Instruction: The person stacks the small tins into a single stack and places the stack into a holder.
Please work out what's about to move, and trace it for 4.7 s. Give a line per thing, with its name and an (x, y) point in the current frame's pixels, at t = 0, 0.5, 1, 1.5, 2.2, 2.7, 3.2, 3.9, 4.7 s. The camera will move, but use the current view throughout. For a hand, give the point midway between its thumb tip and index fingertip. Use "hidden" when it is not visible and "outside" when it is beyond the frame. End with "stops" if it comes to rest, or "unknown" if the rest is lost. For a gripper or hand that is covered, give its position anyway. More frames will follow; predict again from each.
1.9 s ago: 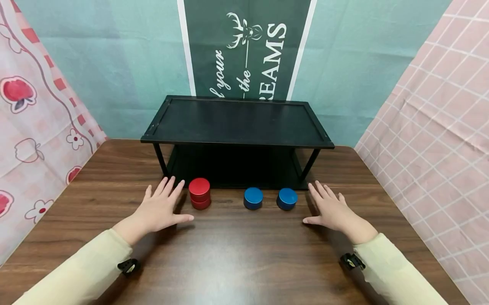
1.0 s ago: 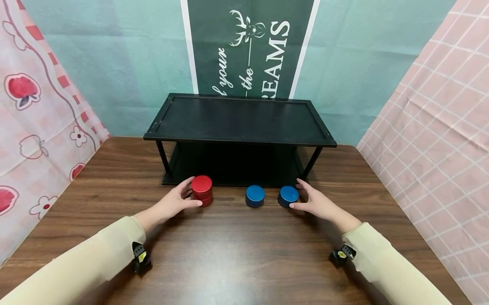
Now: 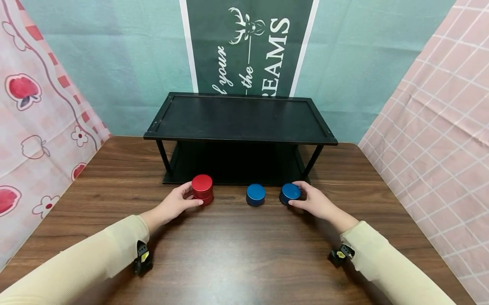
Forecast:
blue round tin: (290, 194) (293, 190) (294, 185) (296, 180) (294, 176) (288, 175) (280, 174) (270, 174) (260, 172)
right hand: (297, 194) (300, 190) (301, 185) (301, 180) (300, 174) (294, 174) (285, 174) (275, 172) (264, 171)

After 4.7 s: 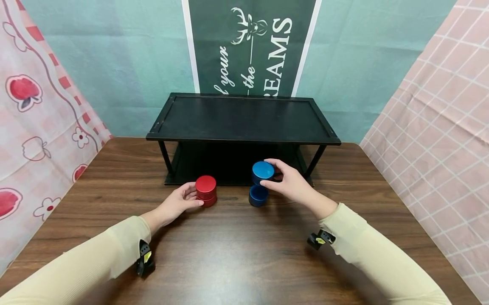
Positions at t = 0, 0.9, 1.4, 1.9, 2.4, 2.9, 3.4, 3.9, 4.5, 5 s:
blue round tin: (263, 173) (253, 173) (247, 173) (239, 175) (230, 175) (215, 175) (207, 178) stops
right hand: (267, 172) (257, 171) (252, 172) (242, 173) (233, 174) (219, 174) (210, 177) (210, 177) (214, 176) (228, 176)

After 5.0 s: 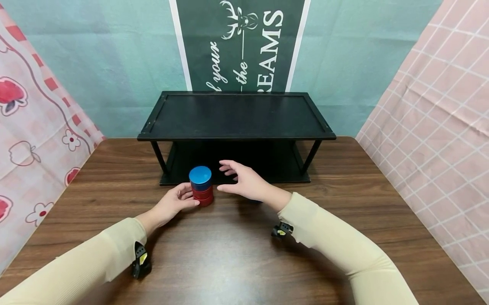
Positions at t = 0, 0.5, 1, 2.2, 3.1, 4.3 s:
blue round tin: (252, 197) (252, 197) (252, 197) (255, 192) (258, 174) (249, 163)
right hand: (222, 175) (242, 175) (256, 179) (262, 191) (265, 173) (256, 161)

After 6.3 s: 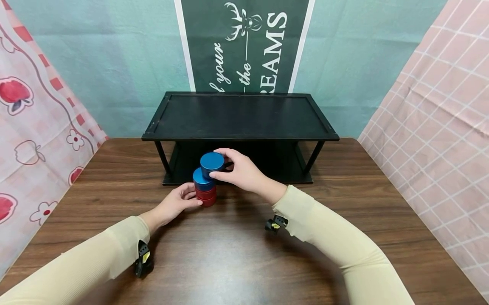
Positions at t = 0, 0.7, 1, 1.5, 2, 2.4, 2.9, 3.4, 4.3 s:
stacked pair of red round tins: (206, 196) (205, 196) (206, 196) (206, 196) (206, 196) (209, 196) (215, 197) (226, 195) (241, 192)
blue round tin: (203, 180) (203, 180) (203, 180) (203, 180) (205, 184) (209, 185) (216, 185) (228, 184) (244, 180)
blue round tin: (212, 164) (203, 168) (203, 168) (204, 168) (204, 169) (207, 169) (214, 168) (226, 166) (244, 162)
left hand: (204, 194) (204, 194) (204, 195) (204, 195) (205, 195) (207, 196) (214, 195) (224, 193) (240, 190)
right hand: (215, 164) (207, 167) (207, 166) (216, 190) (211, 196) (214, 196) (220, 196) (230, 195) (246, 192)

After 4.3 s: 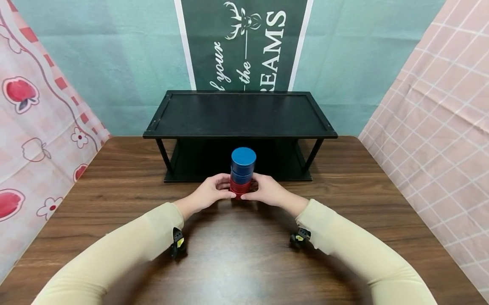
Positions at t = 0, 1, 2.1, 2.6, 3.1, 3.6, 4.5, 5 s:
stacked pair of red round tins: (240, 189) (248, 183) (252, 156) (253, 138) (252, 121) (250, 115) stops
blue round tin: (241, 177) (250, 170) (254, 135) (255, 115) (254, 97) (251, 92) stops
blue round tin: (243, 160) (252, 152) (256, 111) (258, 89) (256, 73) (253, 69) stops
left hand: (239, 188) (247, 182) (251, 154) (253, 137) (251, 121) (249, 114) stops
right hand: (245, 189) (254, 183) (259, 157) (262, 139) (260, 122) (257, 115) stops

